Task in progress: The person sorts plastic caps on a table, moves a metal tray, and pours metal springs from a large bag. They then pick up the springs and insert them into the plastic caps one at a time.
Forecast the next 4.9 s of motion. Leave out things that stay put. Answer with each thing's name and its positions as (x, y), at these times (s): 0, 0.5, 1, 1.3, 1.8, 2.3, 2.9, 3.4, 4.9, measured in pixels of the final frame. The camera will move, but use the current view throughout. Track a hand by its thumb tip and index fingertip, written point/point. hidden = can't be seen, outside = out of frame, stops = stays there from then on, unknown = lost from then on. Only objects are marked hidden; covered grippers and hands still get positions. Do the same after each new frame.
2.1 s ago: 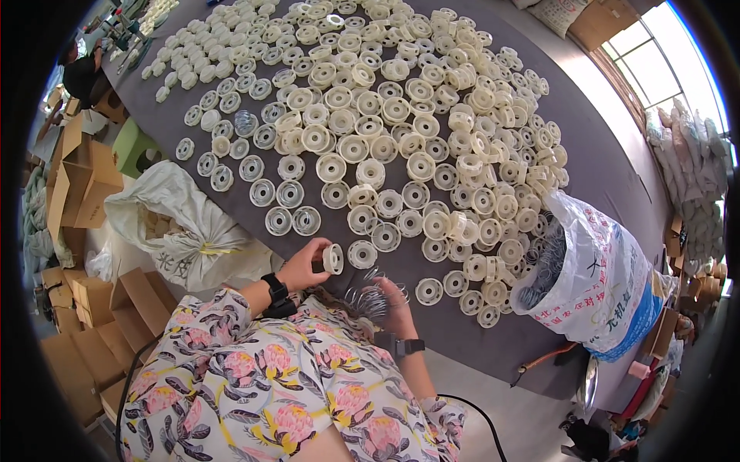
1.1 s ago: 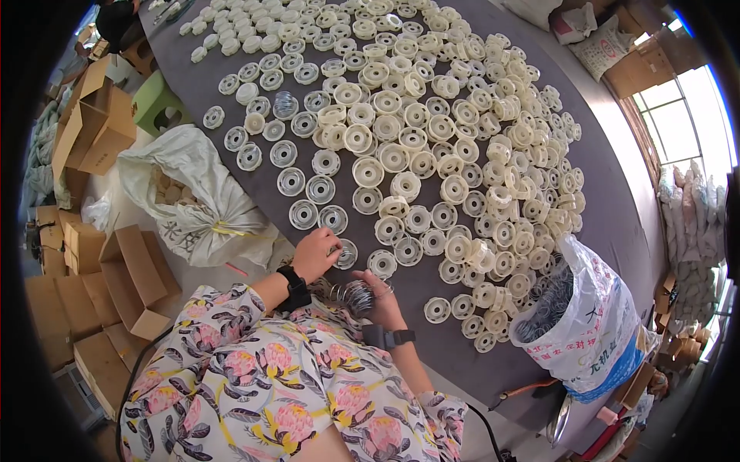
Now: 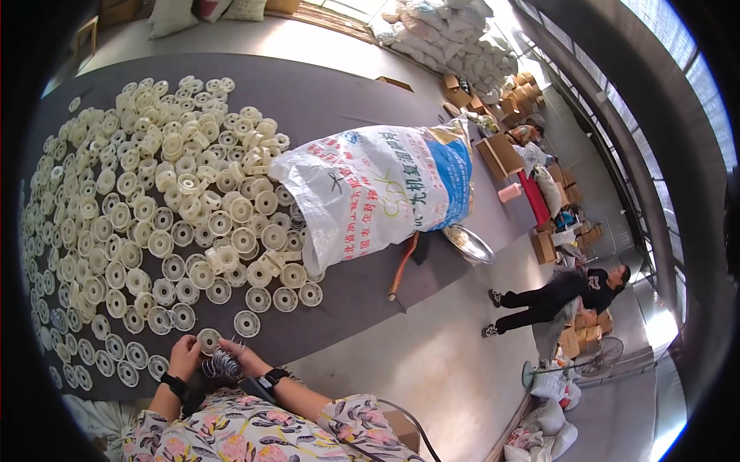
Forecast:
bunch of metal springs: (222, 366) (225, 362) (227, 358) (220, 368) (257, 351) (243, 353) (250, 345) (253, 366) (216, 352)
white plastic cap: (161, 320) (159, 319) (159, 319) (160, 344) stops
left hand: (203, 349)/(201, 346) (165, 323)/(162, 304) (169, 322)/(163, 320) (183, 342)/(179, 341) (207, 358)/(194, 340) (224, 364)/(220, 344) (194, 328)/(179, 310) (237, 334)/(233, 324) (211, 339)/(210, 352)
right hand: (223, 339)/(212, 345) (226, 336)/(216, 346) (227, 332)/(218, 343) (221, 341)/(211, 349) (265, 334)/(249, 341) (247, 334)/(234, 343) (251, 326)/(244, 335) (254, 338)/(240, 354) (218, 338)/(214, 334)

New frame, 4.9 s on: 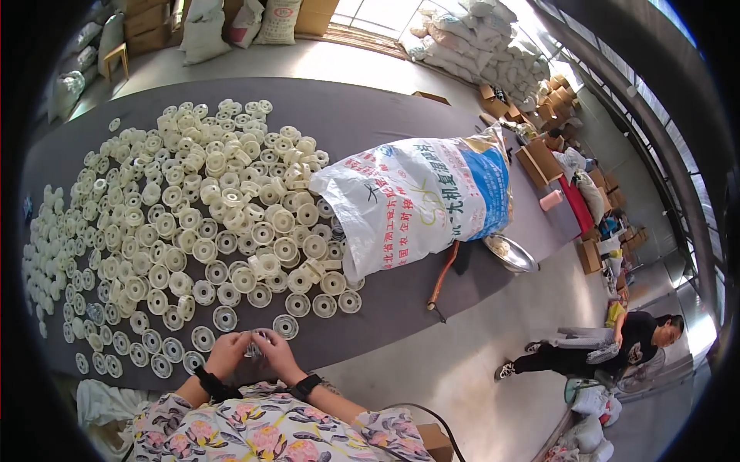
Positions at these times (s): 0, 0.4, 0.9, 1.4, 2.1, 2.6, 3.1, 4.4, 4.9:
bunch of metal springs: (253, 350) (240, 347) (221, 346) (202, 348) (220, 341) (227, 342) (218, 339) (217, 341) (219, 335)
left hand: (249, 336)/(247, 350) (233, 348)/(228, 336) (206, 339)/(211, 340) (193, 334)/(198, 359) (182, 329)/(168, 319) (198, 319)/(192, 307) (211, 340)/(213, 327) (200, 330)/(209, 323) (201, 335)/(210, 334)
right hand: (256, 337)/(254, 333) (240, 337)/(238, 333) (224, 341)/(226, 337) (200, 355)/(195, 329) (212, 347)/(222, 329) (222, 343)/(230, 330) (220, 347)/(222, 331) (226, 338)/(222, 334) (218, 342)/(222, 326)

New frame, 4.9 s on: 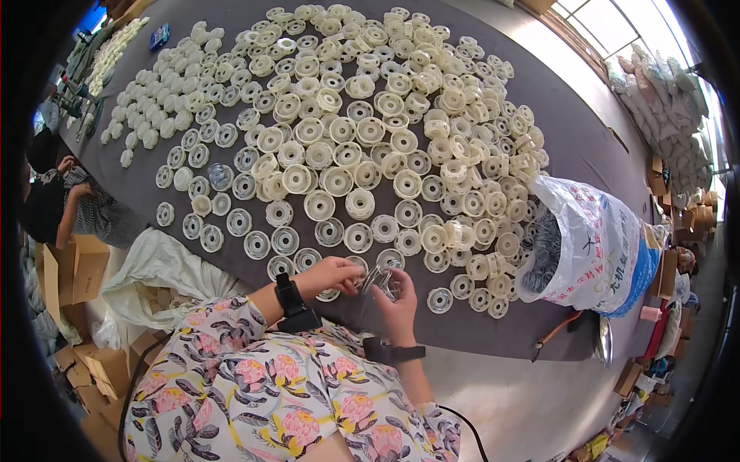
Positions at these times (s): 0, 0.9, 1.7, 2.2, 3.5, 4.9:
bunch of metal springs: (379, 280) (394, 282) (339, 278) (334, 274) (366, 271) (368, 274)
white plastic cap: hidden hidden hidden (237, 265) (233, 250) (233, 250)
left hand: (360, 271)/(366, 271) (349, 241)/(351, 219) (330, 288)/(341, 252) (252, 276)/(229, 252) (306, 223)/(289, 196) (288, 225)/(279, 209)
right hand: (375, 287)/(385, 271) (383, 284)/(399, 273) (330, 286)/(342, 261) (318, 276)/(329, 260) (364, 266)/(361, 241) (378, 266)/(371, 268)

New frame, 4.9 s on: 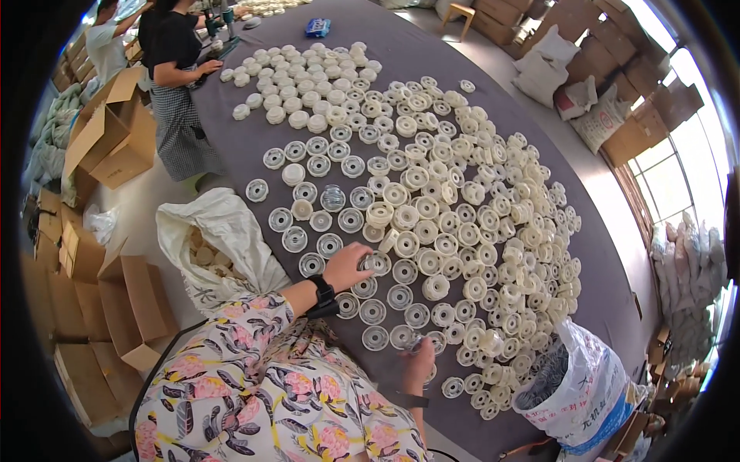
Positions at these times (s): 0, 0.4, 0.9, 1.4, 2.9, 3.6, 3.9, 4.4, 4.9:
bunch of metal springs: (414, 343) (416, 348) (406, 335) (405, 330) (431, 342) (420, 369) (398, 362) hidden hidden
left hand: (371, 273)/(370, 256) (384, 272)/(387, 253) (400, 342)/(415, 322) (404, 312)/(391, 329) (417, 281)/(424, 269) (378, 358)/(384, 357) (378, 353)/(387, 348) (390, 354)/(400, 340) (388, 347)/(387, 338)
right hand: (426, 340)/(418, 339) (408, 348)/(420, 343) (418, 337)/(406, 331) (400, 342)/(418, 325) (417, 348)/(432, 342) (409, 373)/(424, 365) (391, 368)/(408, 356) (488, 384)/(495, 381) (529, 365)/(536, 362)

